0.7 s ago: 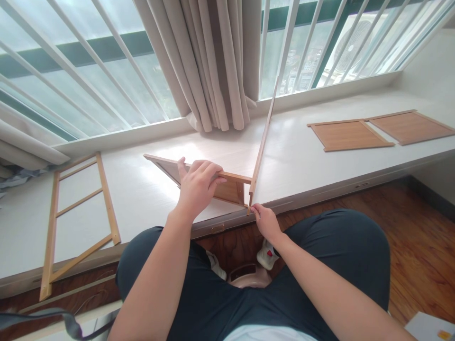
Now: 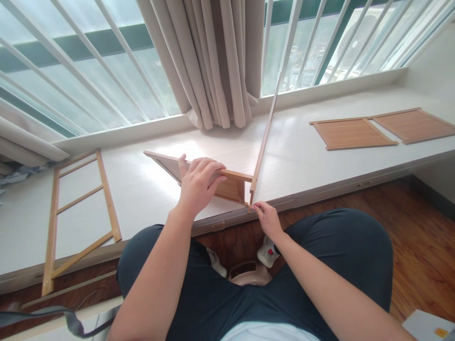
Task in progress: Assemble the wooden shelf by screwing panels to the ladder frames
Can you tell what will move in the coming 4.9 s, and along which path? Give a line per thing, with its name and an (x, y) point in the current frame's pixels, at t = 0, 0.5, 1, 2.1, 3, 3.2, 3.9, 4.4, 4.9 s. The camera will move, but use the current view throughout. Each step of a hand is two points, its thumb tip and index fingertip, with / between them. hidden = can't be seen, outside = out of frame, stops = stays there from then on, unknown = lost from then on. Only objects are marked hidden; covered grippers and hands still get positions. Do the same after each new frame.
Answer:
small metal screwdriver: hidden hidden hidden (268, 223) (265, 219) (264, 218) (263, 207) stops
left hand: (222, 175)/(223, 169) (211, 190)/(206, 185) (250, 218)/(243, 216) (269, 224)/(265, 223) (259, 210)/(260, 216) (257, 210)/(258, 215) (258, 209)/(259, 212) (260, 206)/(259, 210) (259, 204)/(257, 207)
right hand: (253, 206)/(253, 211) (252, 207)/(253, 211) (252, 207)/(253, 212) (272, 220)/(270, 208) (271, 220)/(269, 219) (271, 221)/(269, 223) (269, 209)/(268, 211) (265, 207)/(265, 210) (265, 208)/(265, 210)

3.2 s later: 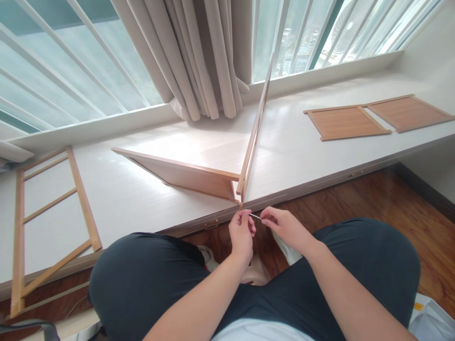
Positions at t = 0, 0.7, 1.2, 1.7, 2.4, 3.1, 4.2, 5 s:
small metal screwdriver: (257, 217) (255, 206) (253, 204) stops
left hand: (248, 210)/(250, 214) (249, 209)/(252, 211) (252, 205)/(251, 208) (251, 203)/(250, 206) stops
right hand: (264, 221)/(262, 222) (262, 208)/(261, 210) (258, 206)/(258, 208) stops

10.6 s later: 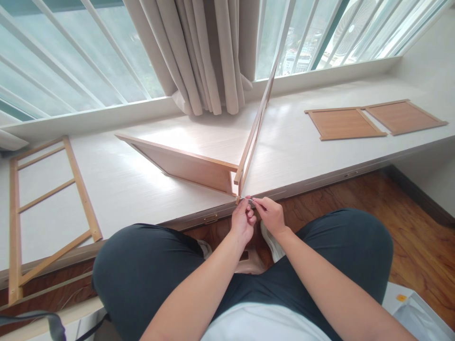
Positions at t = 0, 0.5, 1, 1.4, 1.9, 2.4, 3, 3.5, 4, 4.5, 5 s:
right hand: (255, 203)/(252, 202) (250, 203)/(250, 205) (247, 204)/(249, 210) (248, 205)/(248, 211) (249, 203)/(248, 212) (250, 205)/(247, 206) stops

